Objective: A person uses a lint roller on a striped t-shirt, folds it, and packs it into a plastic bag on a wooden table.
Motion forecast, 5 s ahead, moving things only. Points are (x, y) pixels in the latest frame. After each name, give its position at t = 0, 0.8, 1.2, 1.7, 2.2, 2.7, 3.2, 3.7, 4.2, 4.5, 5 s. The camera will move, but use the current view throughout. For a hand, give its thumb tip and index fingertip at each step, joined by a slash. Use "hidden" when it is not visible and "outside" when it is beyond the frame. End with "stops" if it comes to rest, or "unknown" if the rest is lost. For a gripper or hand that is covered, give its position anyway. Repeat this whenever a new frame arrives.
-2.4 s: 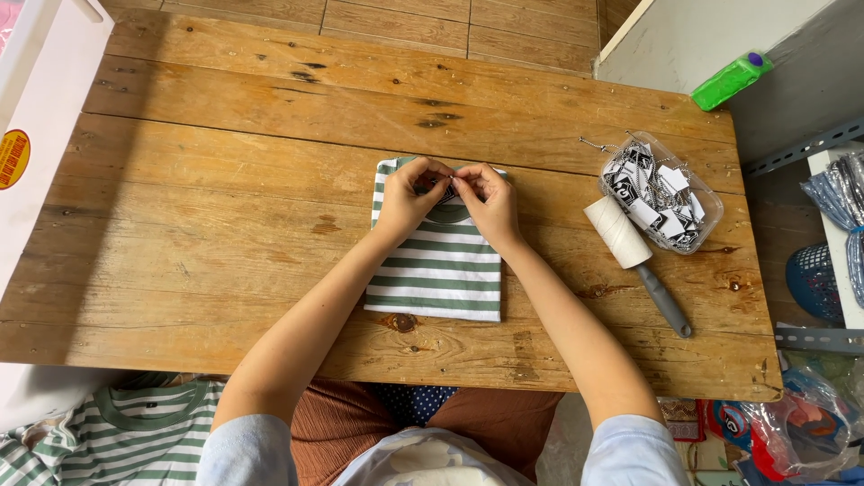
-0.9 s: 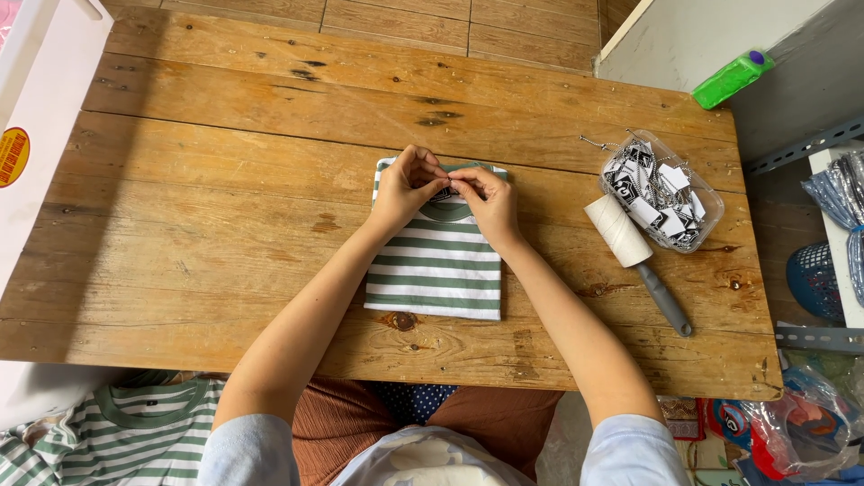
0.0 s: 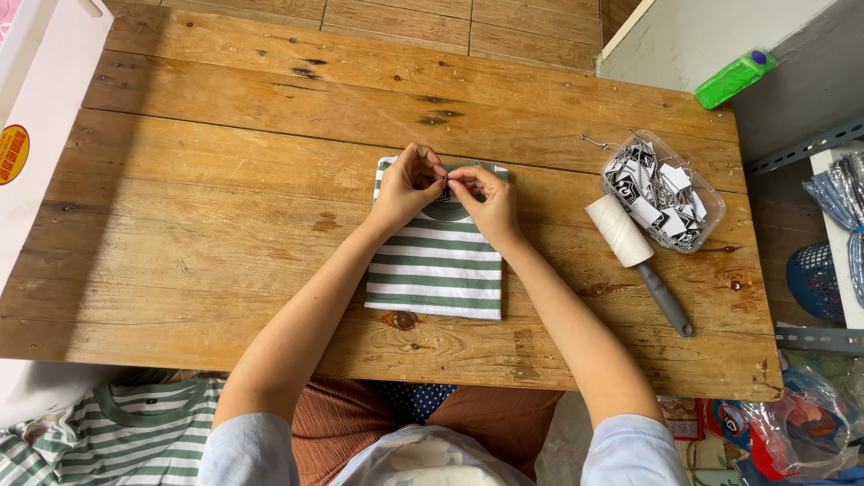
left hand: (445, 185)/(438, 165) (444, 186)/(438, 163) (442, 186)/(447, 173) (445, 187)/(449, 187) (443, 186)/(446, 184) (444, 186)/(446, 181) (443, 186)/(446, 181) (440, 181)/(441, 177) (441, 190)/(441, 178) (437, 201)/(432, 182) (437, 211)/(428, 194)
right hand: (451, 183)/(449, 176) (453, 184)/(448, 177) (453, 185)/(451, 181) (455, 187)/(452, 185) (455, 184)/(454, 184) (454, 181)/(452, 182) (456, 179)/(453, 181) (459, 178)/(457, 182) (460, 182)/(460, 184) (462, 182)/(453, 179) (469, 162)/(443, 155)

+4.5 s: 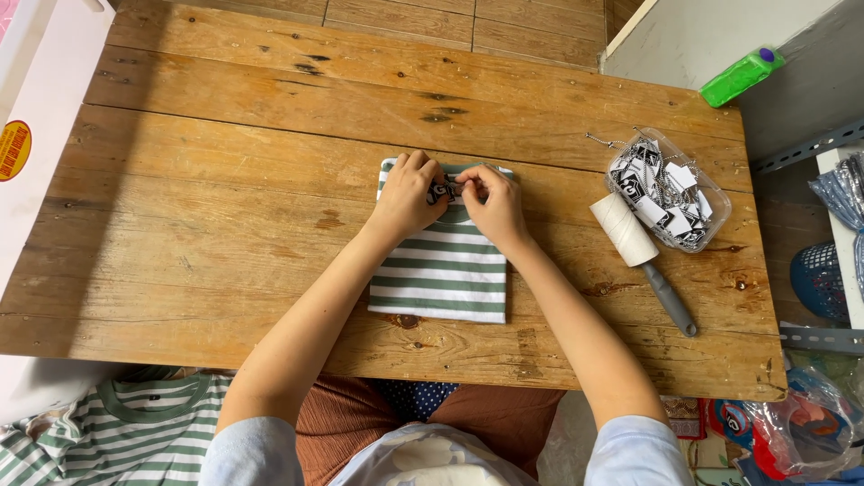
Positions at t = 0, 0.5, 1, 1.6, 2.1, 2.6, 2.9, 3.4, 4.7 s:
black and white hang tag: (439, 192) (441, 199) (441, 199) (440, 199) (438, 198) (439, 202) (436, 187) (452, 230) hidden
left hand: (442, 200)/(437, 180) (441, 210)/(433, 192) (441, 210)/(432, 193) (442, 211)/(432, 194) (442, 212)/(433, 190) (441, 217)/(439, 188) (443, 189)/(441, 167) (450, 248)/(458, 217) (521, 227)/(510, 181)
right hand: (468, 181)/(459, 178) (475, 160)/(448, 154) (461, 166)/(451, 165) (461, 163)/(453, 153) (488, 173)/(470, 171) (465, 201)/(462, 179) (463, 201)/(459, 180) (500, 224)/(501, 199) (651, 463)/(660, 446)

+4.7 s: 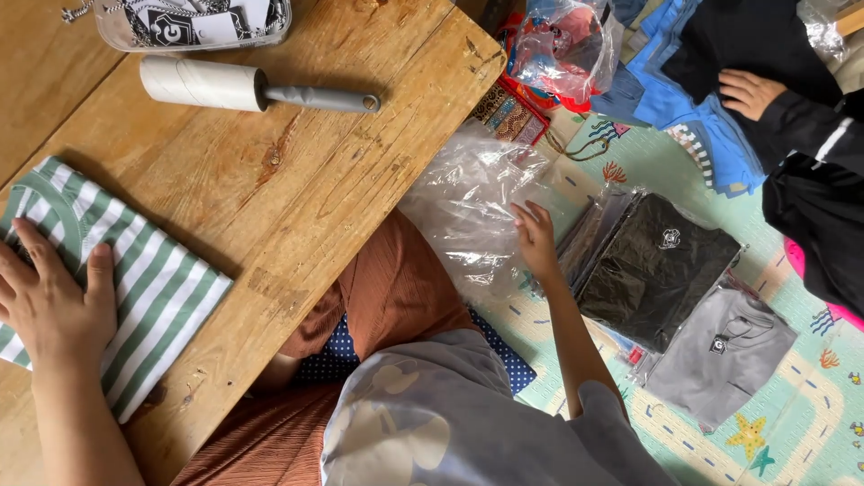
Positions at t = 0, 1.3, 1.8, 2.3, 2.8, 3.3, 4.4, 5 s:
clear plastic bag: (473, 203) (473, 203) (489, 196) (583, 156) (585, 134) (651, 131) (724, 79) (648, 109)
left hand: (102, 248)/(16, 225) (461, 285)/(464, 253) (458, 250)/(466, 231) (475, 279)/(485, 265) (471, 220)/(472, 228) (495, 241)/(503, 201) (451, 277)/(459, 272) (419, 289)/(372, 225)
right hand: (517, 224)/(511, 205) (485, 252)/(479, 234) (552, 216)/(544, 203) (595, 232)/(580, 224) (616, 220)/(606, 205) (655, 220)/(651, 198) (812, 131)/(785, 123) (821, 103)/(773, 104)

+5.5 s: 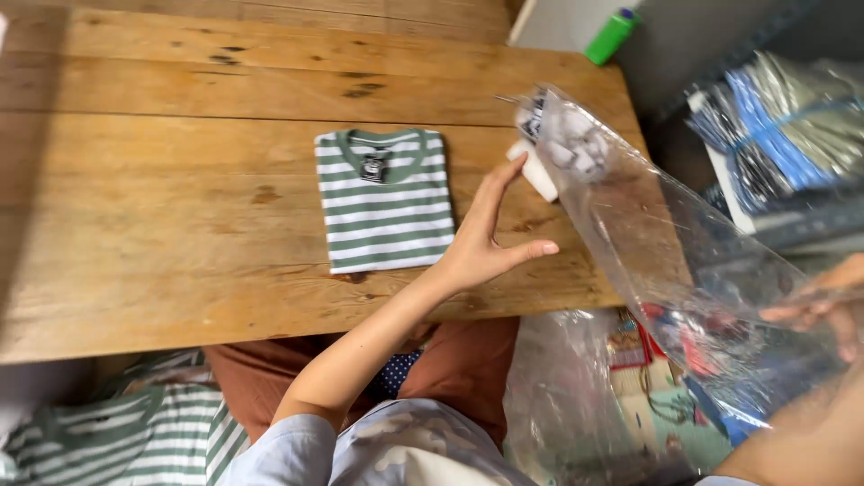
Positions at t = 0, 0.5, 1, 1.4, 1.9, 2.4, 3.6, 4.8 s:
folded green and white striped t-shirt: (385, 200) (385, 200) (385, 200) (385, 200) (385, 200) (385, 200) (385, 200) (471, 250)
clear plastic bag: (668, 257) (511, 179) (410, 132) (407, 131) (402, 125) (407, 150) (321, 239) (289, 218)
black and white hang tag: (373, 167) (373, 167) (373, 167) (373, 167) (373, 167) (373, 167) (373, 167) (467, 209)
left hand: (556, 248)/(522, 153) (403, 175)/(384, 145) (317, 152)/(294, 145) (310, 148)/(299, 142) (301, 145)/(288, 135) (303, 148)/(295, 140) (181, 253)/(193, 243) (399, 307)/(383, 265)
right hand: (848, 275)/(804, 303) (657, 144)/(622, 150) (554, 135)/(533, 110) (560, 148)/(561, 119) (575, 142)/(576, 134) (588, 135)/(568, 123) (462, 231)/(454, 219) (480, 225)/(497, 201)

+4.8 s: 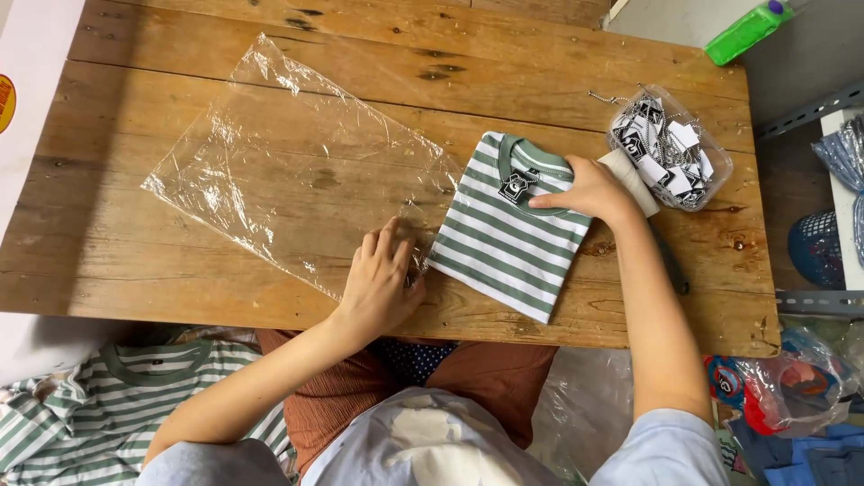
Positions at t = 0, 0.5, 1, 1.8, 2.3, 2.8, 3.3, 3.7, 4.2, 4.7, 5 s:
folded green and white striped t-shirt: (513, 224) (500, 234) (487, 254) (488, 244) (491, 257) (493, 284) (496, 267) (464, 250) (435, 236) (384, 195) (355, 166)
clear plastic bag: (311, 173) (296, 172) (293, 171) (327, 188) (365, 184) (347, 189) (349, 188) (327, 172) (322, 170) (298, 155) (298, 157)
black and white hang tag: (514, 188) (513, 203) hidden hidden hidden (504, 237) (482, 219) (466, 206) (447, 191) (394, 150) (360, 125)
left hand: (420, 286)/(409, 237) (409, 243)/(410, 231) (427, 233)/(425, 233) (431, 228)/(432, 233) (467, 265)/(468, 262) (470, 269)/(468, 264) (461, 280)/(456, 272) (444, 265)/(439, 260) (432, 256)/(428, 250) (421, 241)/(419, 236) (422, 236)/(421, 225)
right hand: (527, 206)/(553, 175) (548, 210)/(516, 189) (481, 304)/(496, 236) (516, 259)/(500, 246) (522, 265)/(512, 257) (498, 252)/(518, 211) (458, 282)/(469, 243) (431, 266)/(428, 219) (430, 281)/(436, 233) (388, 231)/(369, 185) (349, 214)/(335, 155)

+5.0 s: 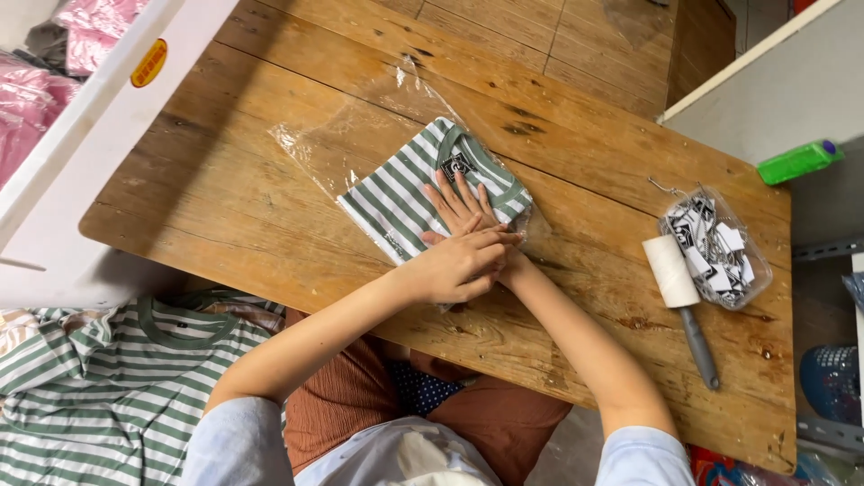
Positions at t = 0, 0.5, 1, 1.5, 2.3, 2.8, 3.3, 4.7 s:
folded green and white striped t-shirt: (435, 200) (377, 144) (392, 148) (450, 253) (451, 263) (470, 253) (518, 268) (516, 271)
clear plastic bag: (408, 182) (411, 174) (423, 186) (469, 234) (471, 228) (487, 225) (549, 221) (516, 271)
black and white hang tag: (456, 167) (400, 110) (403, 111) (406, 250) (408, 252) (421, 244) (462, 259) hidden
left hand: (498, 278)/(497, 268) (500, 267)/(502, 255) (380, 174)/(362, 138) (502, 339)/(490, 310) (438, 170)/(417, 175) (445, 154)/(446, 153) (481, 177)/(488, 172) (508, 227)/(489, 176)
right hand: (421, 241)/(425, 187) (367, 176)/(372, 131) (448, 266)/(446, 211) (642, 236)/(644, 206) (552, 235)/(584, 208) (557, 237)/(586, 212) (600, 286)/(643, 230) (577, 327)/(591, 289)

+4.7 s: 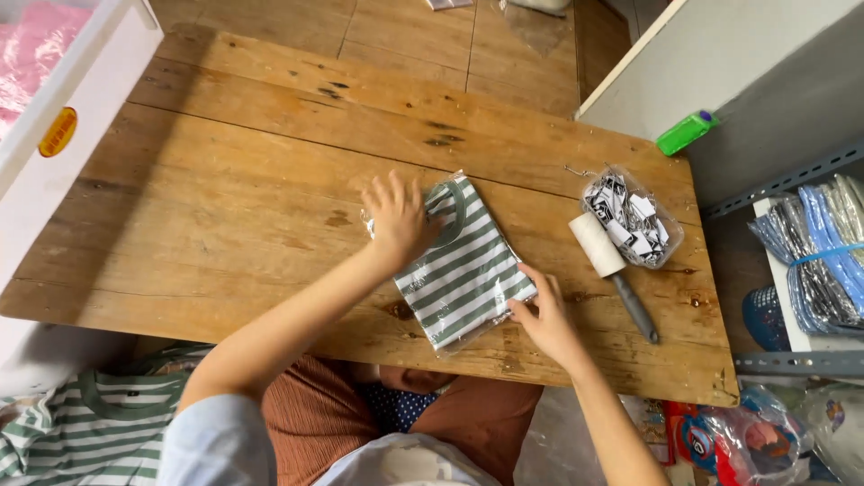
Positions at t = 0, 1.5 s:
folded green and white striped t-shirt: (454, 262) (457, 244)
clear plastic bag: (454, 262) (457, 244)
left hand: (442, 225)/(416, 182) (471, 197)/(455, 168)
right hand: (513, 301)/(520, 265) (474, 203)/(484, 178)

